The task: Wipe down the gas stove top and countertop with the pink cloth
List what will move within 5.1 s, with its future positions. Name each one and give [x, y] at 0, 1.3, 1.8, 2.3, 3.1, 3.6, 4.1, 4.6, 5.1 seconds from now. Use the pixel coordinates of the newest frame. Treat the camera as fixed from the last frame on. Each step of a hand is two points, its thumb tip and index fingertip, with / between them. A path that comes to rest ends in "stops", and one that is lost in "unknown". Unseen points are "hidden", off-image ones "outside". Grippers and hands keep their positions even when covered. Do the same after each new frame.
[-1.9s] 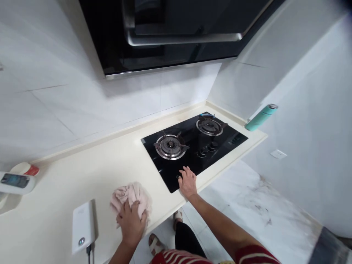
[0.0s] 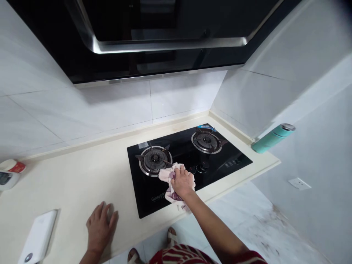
pink cloth with purple stripe: [175, 184] [170, 198] [159, 203] [217, 175] [205, 156] [186, 158] [182, 164] [185, 159] [179, 169]
right hand: [174, 178]/[176, 170] [165, 203]/[170, 195] [159, 204]/[159, 195] [216, 167]/[218, 165] [195, 151]/[193, 150] [175, 161]/[171, 159] [178, 166]/[180, 156] [183, 151]/[187, 148] [173, 167]/[174, 162]

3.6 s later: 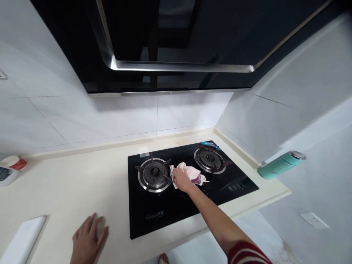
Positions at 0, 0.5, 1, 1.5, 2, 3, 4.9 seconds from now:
pink cloth with purple stripe: [188, 175] [183, 182] [187, 177] [180, 187] [175, 217] [215, 193] hidden
right hand: [176, 178]/[172, 175] [179, 183]/[182, 173] [185, 168]/[189, 165] [173, 184]/[175, 178] [176, 223]/[176, 207] [200, 170]/[200, 170] unknown

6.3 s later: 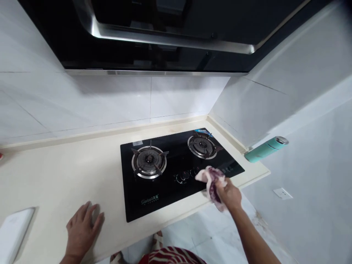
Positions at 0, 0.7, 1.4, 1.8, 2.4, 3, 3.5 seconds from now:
pink cloth with purple stripe: [213, 185] [201, 194] [196, 192] [193, 191] [181, 160] [184, 169] [179, 179]
right hand: [216, 181]/[220, 179] [200, 186]/[199, 180] [190, 169]/[188, 168] [187, 166]/[186, 164] [177, 149]/[178, 150] [170, 155]/[169, 154] [165, 180]/[162, 177]

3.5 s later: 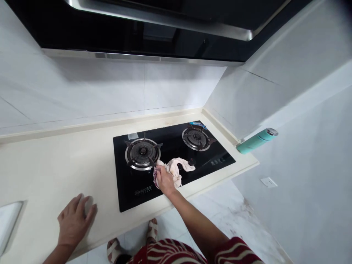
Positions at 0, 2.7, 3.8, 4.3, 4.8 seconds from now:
pink cloth with purple stripe: [173, 171] [230, 168] [115, 232] [182, 146] [175, 140]
right hand: [158, 171]/[156, 169] [221, 163]/[229, 161] [114, 229]/[119, 214] [188, 137]/[194, 131] [166, 135]/[172, 132]

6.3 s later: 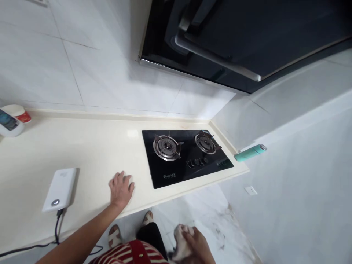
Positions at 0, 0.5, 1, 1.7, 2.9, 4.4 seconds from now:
pink cloth with purple stripe: [183, 243] [225, 162] [201, 149] [188, 147] hidden [160, 173]
left hand: [131, 182]/[130, 177] [130, 183]/[129, 177] [131, 183]/[129, 178] [131, 183]/[129, 177] [132, 183]/[131, 176] [114, 208]/[116, 205]
right hand: [185, 229]/[187, 232] [239, 158]/[243, 157] [198, 147]/[202, 147] [184, 148]/[183, 142] unknown

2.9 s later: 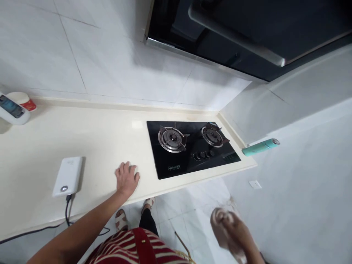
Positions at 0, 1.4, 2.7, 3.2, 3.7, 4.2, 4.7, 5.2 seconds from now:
pink cloth with purple stripe: hidden [164, 165] [125, 166] [117, 198] [199, 204] [132, 177] [136, 169] [122, 133]
left hand: [136, 174]/[135, 167] [119, 198]/[121, 194] [95, 217]/[99, 215] [96, 208]/[101, 203] [112, 194]/[116, 187] [113, 193]/[110, 180] [147, 177]/[144, 164] [137, 137]/[130, 131]

